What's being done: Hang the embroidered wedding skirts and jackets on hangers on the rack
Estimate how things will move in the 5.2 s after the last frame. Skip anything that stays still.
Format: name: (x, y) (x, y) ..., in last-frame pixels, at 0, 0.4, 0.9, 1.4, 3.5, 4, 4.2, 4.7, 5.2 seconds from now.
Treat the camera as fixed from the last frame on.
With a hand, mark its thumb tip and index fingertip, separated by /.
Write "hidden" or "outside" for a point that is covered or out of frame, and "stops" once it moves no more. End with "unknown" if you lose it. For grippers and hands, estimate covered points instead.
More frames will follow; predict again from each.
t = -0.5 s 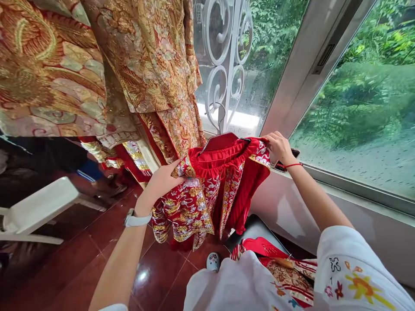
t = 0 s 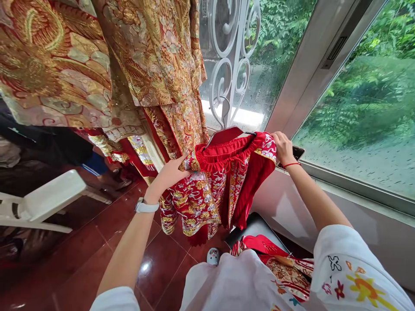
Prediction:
red embroidered jacket: (209, 190) (222, 182) (218, 181) (209, 175) (193, 179) (195, 178) (197, 176) (200, 177) (200, 175)
left hand: (190, 170)/(191, 156) (195, 168)/(190, 149) (270, 154)/(278, 144) (260, 143)/(262, 142) (255, 147)/(261, 141) (257, 149)/(263, 144) (257, 149)/(258, 146) (237, 171)/(245, 164) (199, 172)/(193, 153)
right hand: (270, 140)/(268, 139) (279, 135)/(283, 134) (276, 138)/(269, 137) (281, 129)/(269, 128) (261, 160)/(260, 159) (283, 168)/(276, 166) (287, 181)/(278, 179) (240, 188)/(249, 173) (241, 165)/(236, 157)

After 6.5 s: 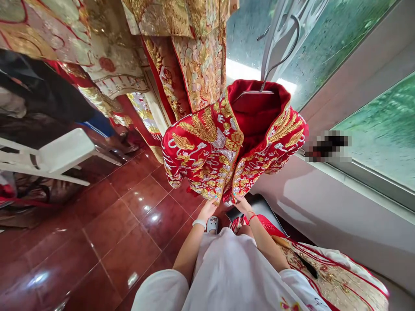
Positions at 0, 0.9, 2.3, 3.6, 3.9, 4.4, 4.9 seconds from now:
left hand: (219, 199)/(216, 198) (223, 214)/(222, 209) (225, 214)/(224, 207) (227, 213)/(225, 209) (226, 211)/(225, 208) (227, 209)/(223, 208) (225, 210)/(222, 208)
right hand: (234, 196)/(234, 196) (233, 227)/(231, 225) (227, 218)/(225, 210) (228, 211)/(228, 213) (229, 210)/(229, 213) (226, 208)/(230, 213) (225, 203)/(229, 208)

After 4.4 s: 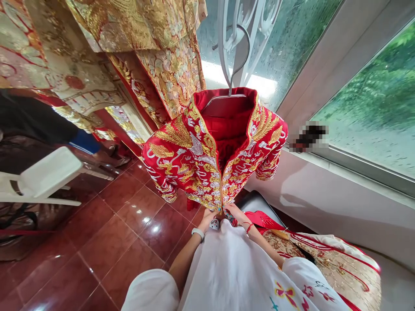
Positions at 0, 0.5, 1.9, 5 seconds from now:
wooden hanger with black ends: (284, 236) (284, 236) hidden (290, 224)
left hand: (221, 209)/(218, 208) (220, 211)/(216, 209) (139, 151)/(151, 157) (241, 221)/(241, 224)
right hand: (220, 208)/(225, 213) (218, 204)/(223, 208) (272, 122)/(271, 115) (377, 264)/(342, 225)

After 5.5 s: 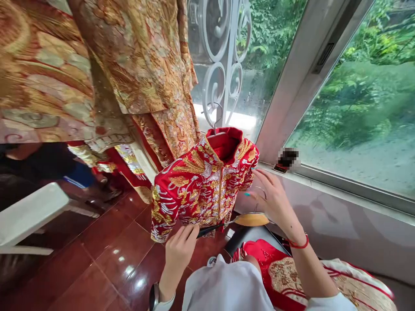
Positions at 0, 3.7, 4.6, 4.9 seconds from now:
wooden hanger with black ends: (252, 219) (212, 148) stops
cream skirt with red trim: (318, 285) outside (221, 300) (225, 262)
left hand: (191, 231)/(198, 227) (223, 300)/(218, 262) (180, 258)/(182, 254) (177, 241)/(177, 234)

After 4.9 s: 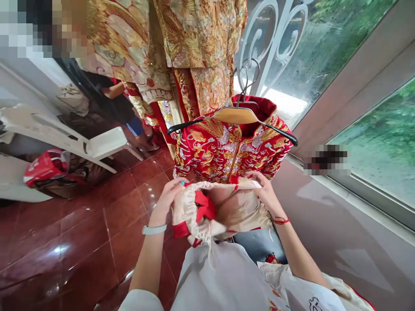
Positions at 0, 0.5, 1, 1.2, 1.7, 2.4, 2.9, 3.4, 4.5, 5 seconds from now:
cream skirt with red trim: (217, 212) (230, 204) (238, 193) (227, 184) (218, 177) (215, 174) (210, 171) (216, 176) (221, 180) (217, 181)
left hand: (187, 186)/(188, 183) (207, 226)/(211, 216) (191, 190)/(190, 176) (173, 172)/(176, 156) unknown
right hand: (249, 188)/(245, 179) (234, 174)/(240, 156) unknown

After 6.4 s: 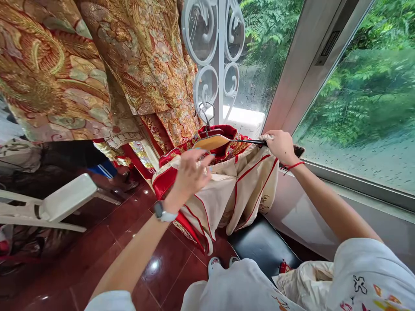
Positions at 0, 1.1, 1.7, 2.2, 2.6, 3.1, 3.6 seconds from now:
wooden hanger with black ends: (211, 143) (208, 145) (208, 144) (205, 145) (203, 148) (203, 145) (207, 143)
cream skirt with red trim: (219, 194) (212, 185) (209, 197) (210, 198) (208, 200) (203, 202) (204, 198)
left hand: (208, 165)/(212, 154) (245, 152)/(250, 148) (185, 174)/(182, 165) (134, 157)/(131, 142) (141, 137)/(151, 128) (191, 170)/(189, 163) (211, 206)/(214, 207)
right hand: (269, 141)/(262, 138) (248, 122)/(246, 116) (234, 150)/(227, 143) (241, 151)/(224, 143) (237, 157)/(221, 147) (234, 151)/(221, 143) (235, 149)/(225, 143)

